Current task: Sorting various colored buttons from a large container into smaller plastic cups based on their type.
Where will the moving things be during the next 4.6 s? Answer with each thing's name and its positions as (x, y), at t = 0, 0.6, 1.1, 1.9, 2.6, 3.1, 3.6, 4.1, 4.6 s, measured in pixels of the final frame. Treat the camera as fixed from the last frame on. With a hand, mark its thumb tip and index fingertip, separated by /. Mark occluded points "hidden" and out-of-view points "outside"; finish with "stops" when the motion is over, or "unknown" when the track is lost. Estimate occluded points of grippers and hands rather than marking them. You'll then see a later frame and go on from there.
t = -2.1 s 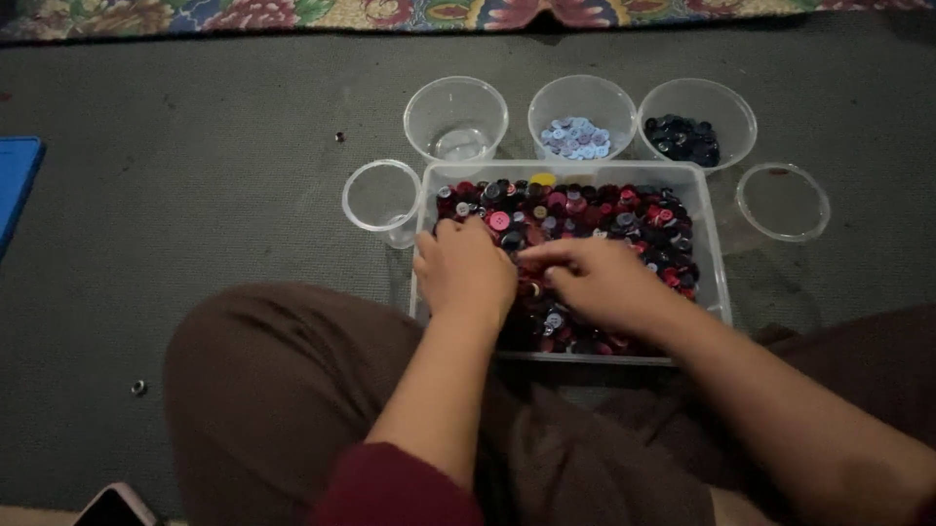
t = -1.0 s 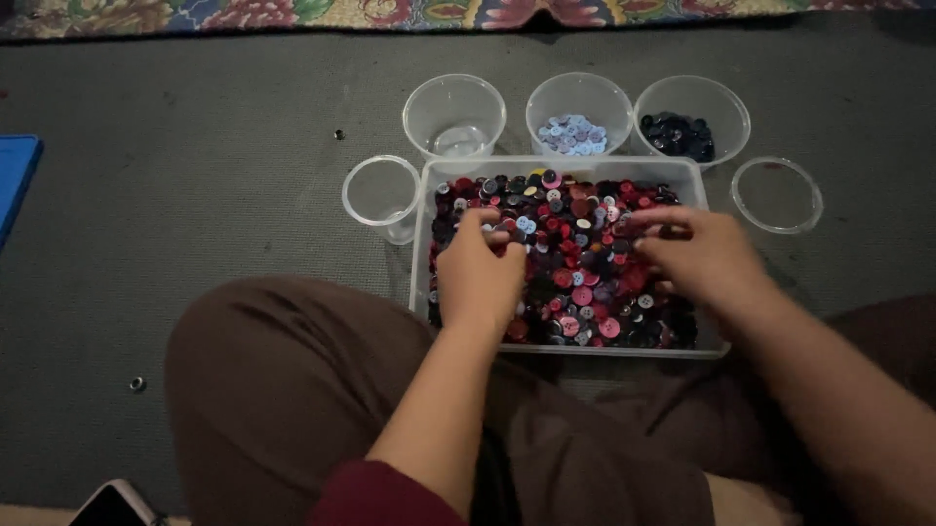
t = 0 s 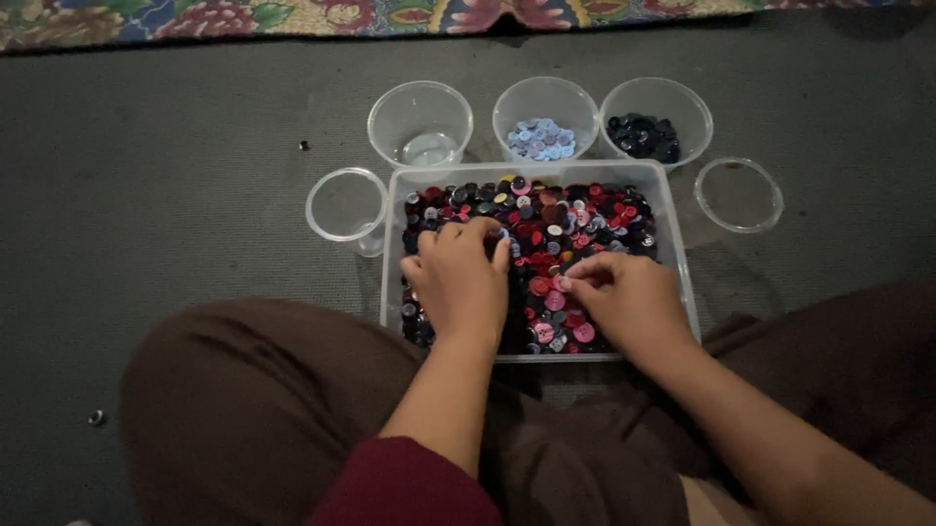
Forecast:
small pale lavender button: (565, 283) (588, 146) hidden hidden hidden hidden hidden hidden hidden
small light blue button: (505, 235) (511, 239) (512, 141) hidden hidden hidden hidden hidden hidden
left hand: (506, 246)/(497, 236) (504, 247)/(498, 253) (513, 151)/(505, 141) (516, 281)/(498, 266) (504, 273)/(505, 269) (486, 264)/(487, 259) (496, 265)/(494, 261) (510, 274)/(512, 268) (505, 273)/(507, 267)
right hand: (574, 292)/(574, 283) (586, 149)/(593, 133) (591, 248)/(583, 229) (584, 280)/(575, 259) (584, 305)/(577, 283) (538, 302)/(527, 284) (561, 291)/(552, 284) (555, 302)/(551, 286) (544, 309)/(541, 297)

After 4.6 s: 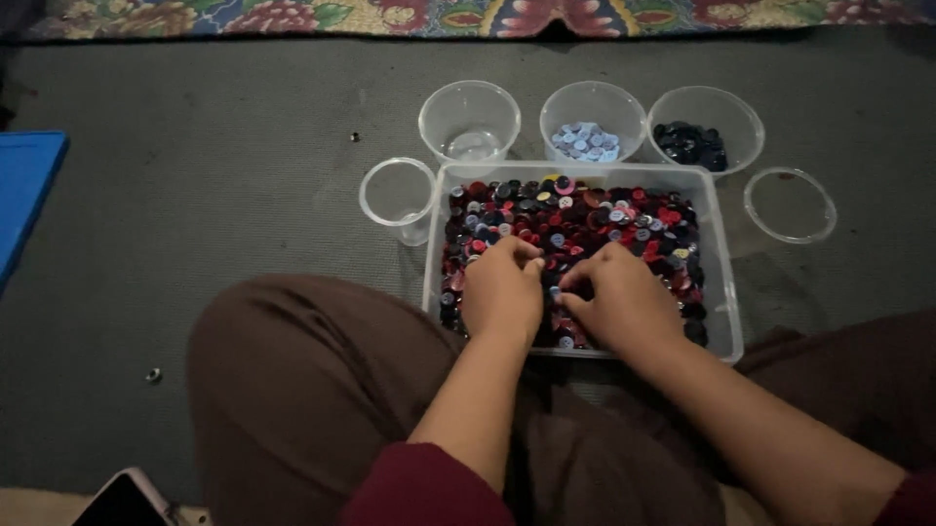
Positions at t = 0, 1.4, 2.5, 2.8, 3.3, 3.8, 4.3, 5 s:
left hand: (536, 267)/(537, 262) (517, 236)/(516, 233) (565, 269)/(562, 261) (560, 265)/(556, 263) (554, 255)/(548, 258) (558, 247)/(552, 255) (574, 183)/(554, 170) (540, 252)/(540, 248)
right hand: (572, 305)/(569, 294) (611, 238)/(601, 205) (657, 270)/(639, 264) (630, 241)/(621, 231) (617, 240)/(615, 233) (632, 162)/(636, 163) (644, 247)/(648, 223) (644, 260)/(621, 246)

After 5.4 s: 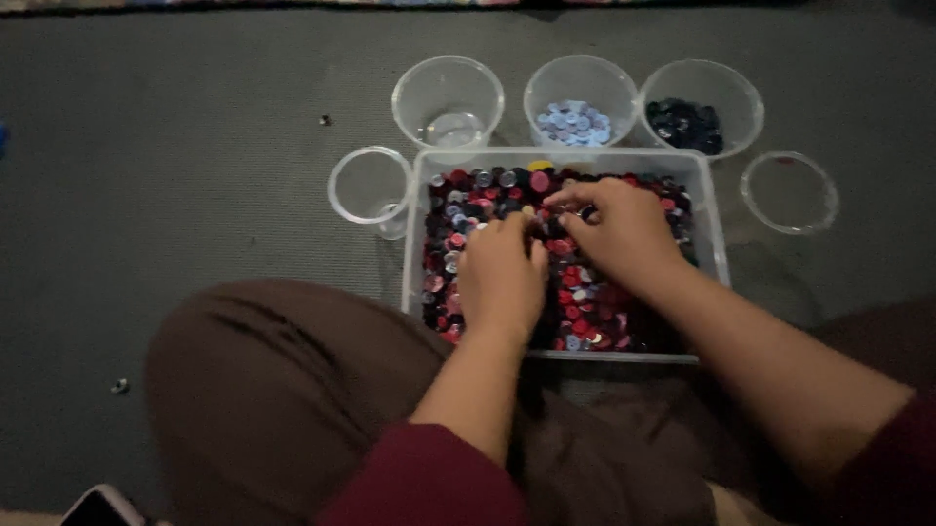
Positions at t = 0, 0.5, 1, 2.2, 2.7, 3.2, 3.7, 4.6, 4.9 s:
small pale lavender button: hidden hidden hidden (592, 239) (610, 224) (637, 159) hidden hidden hidden
left hand: (536, 245)/(531, 233) (542, 243)/(533, 234) (547, 241)/(547, 237) (531, 236)/(529, 239) (532, 240)/(529, 244) (526, 227)/(527, 238) (492, 199)/(489, 197) (534, 255)/(533, 247) (539, 257)/(537, 251)
right hand: (565, 224)/(554, 205) (587, 231)/(586, 224) (624, 261)/(619, 249) (600, 251)/(605, 246) (604, 235)/(612, 228) (629, 172)/(631, 174) (609, 247)/(628, 210) (623, 220)/(617, 206) (606, 234)/(604, 226)

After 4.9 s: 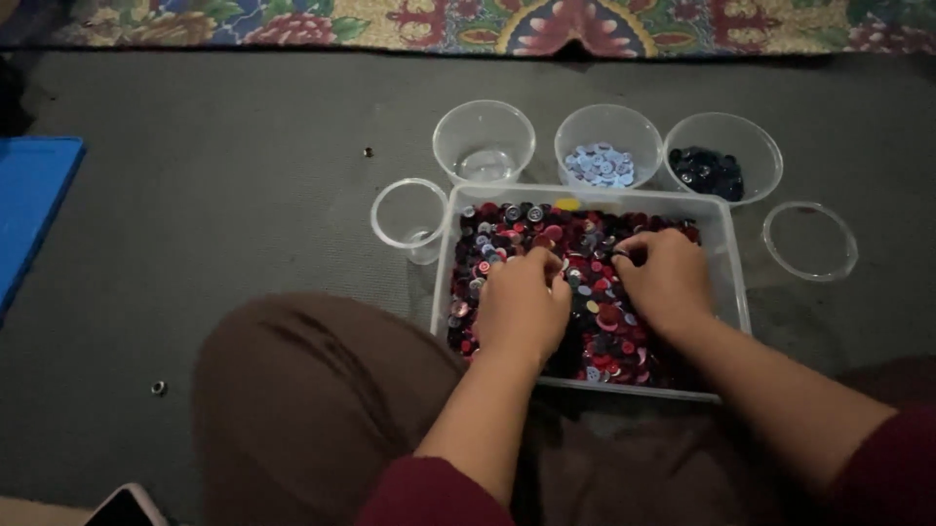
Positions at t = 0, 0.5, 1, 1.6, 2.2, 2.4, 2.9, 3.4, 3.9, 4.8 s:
small pale lavender button: hidden (619, 271) (616, 275) (622, 235) hidden hidden hidden hidden hidden hidden
left hand: (558, 283)/(557, 277) (589, 239)/(594, 228) (595, 237)/(585, 233) (581, 267)/(577, 261) (572, 278)/(566, 278) (570, 254)/(566, 257) (526, 280)/(499, 251) (562, 270)/(566, 248) (581, 317)/(506, 288) (586, 318)/(521, 277)
right hand: (625, 264)/(623, 256) (629, 280)/(627, 269) (622, 283)/(623, 272) (623, 240)/(625, 229) (652, 202)/(655, 177) (648, 272)/(642, 247) (652, 292)/(653, 260) (617, 303)/(590, 256) (656, 336)/(651, 313) (668, 339)/(654, 306)

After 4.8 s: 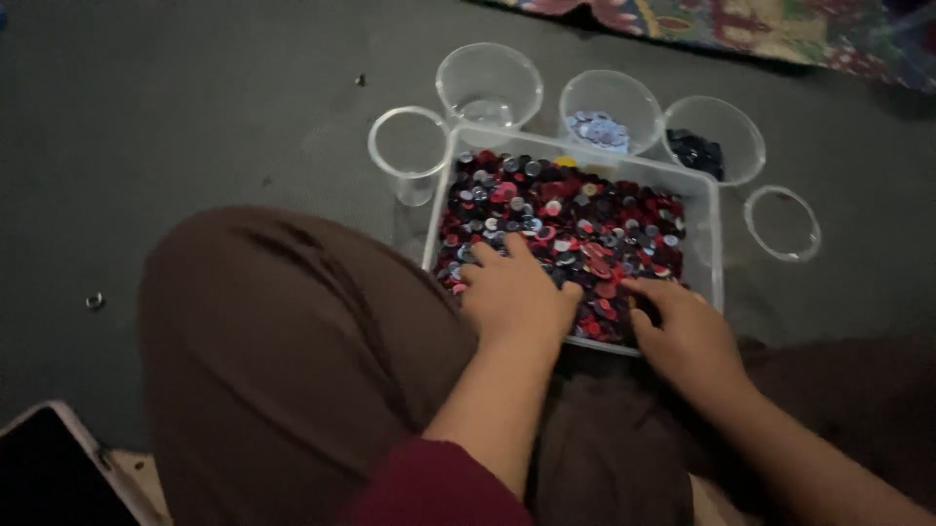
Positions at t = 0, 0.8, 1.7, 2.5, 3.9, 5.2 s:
left hand: (568, 286)/(507, 246) (562, 286)/(511, 253) (573, 279)/(506, 258) (570, 289)/(506, 260) (540, 247)/(540, 215) (534, 248)/(523, 251)
right hand: (638, 313)/(626, 284) (630, 304)/(621, 284) (615, 300)/(613, 294) (619, 307)/(613, 302) (661, 265)/(660, 233) (574, 254)/(569, 237)

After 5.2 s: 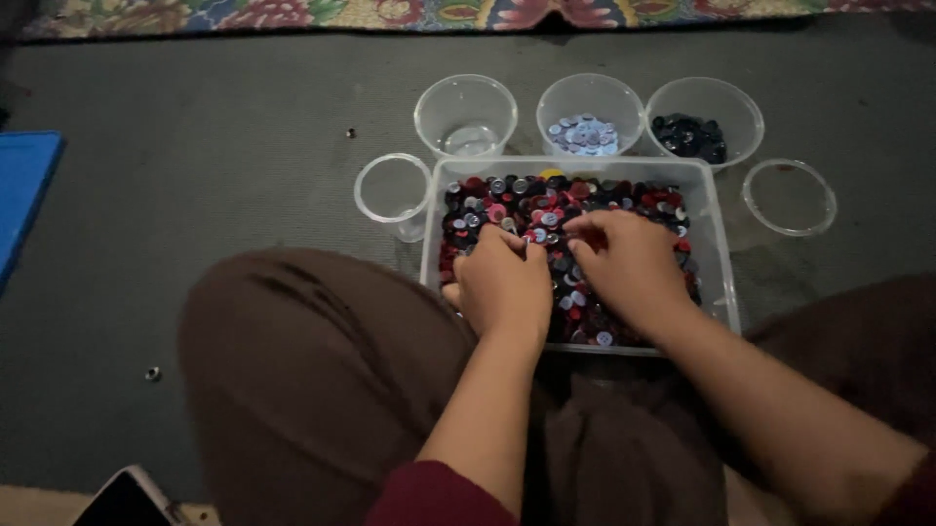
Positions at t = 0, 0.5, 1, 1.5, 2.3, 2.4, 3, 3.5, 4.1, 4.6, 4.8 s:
small pale blue button: (529, 238) (518, 240) (546, 241) (571, 243) (563, 233) (557, 227) (548, 224) (555, 233) (566, 209) hidden hidden
round light blue button: hidden (552, 241) (621, 227) (622, 243) (610, 253) (610, 253) hidden hidden hidden hidden hidden
small pale lavender button: hidden hidden hidden hidden hidden hidden (618, 249) (626, 174) hidden hidden hidden
left hand: (532, 248)/(522, 253) (519, 248)/(515, 254) (544, 247)/(546, 252) (564, 257)/(572, 253) (560, 239)/(567, 240) (554, 236)/(559, 235) (543, 229)/(545, 230) (552, 240)/(553, 244) (562, 217)/(560, 223) (545, 205)/(531, 202) (555, 263)/(520, 231)
right hand: (577, 249)/(570, 233) (562, 249)/(559, 242) (617, 250)/(619, 237) (623, 259)/(623, 259) (646, 234)/(642, 228) (636, 256)/(638, 258) (619, 264)/(616, 253) (634, 174)/(630, 193) (639, 210)/(629, 211) (614, 241)/(614, 231) (579, 267)/(573, 242)

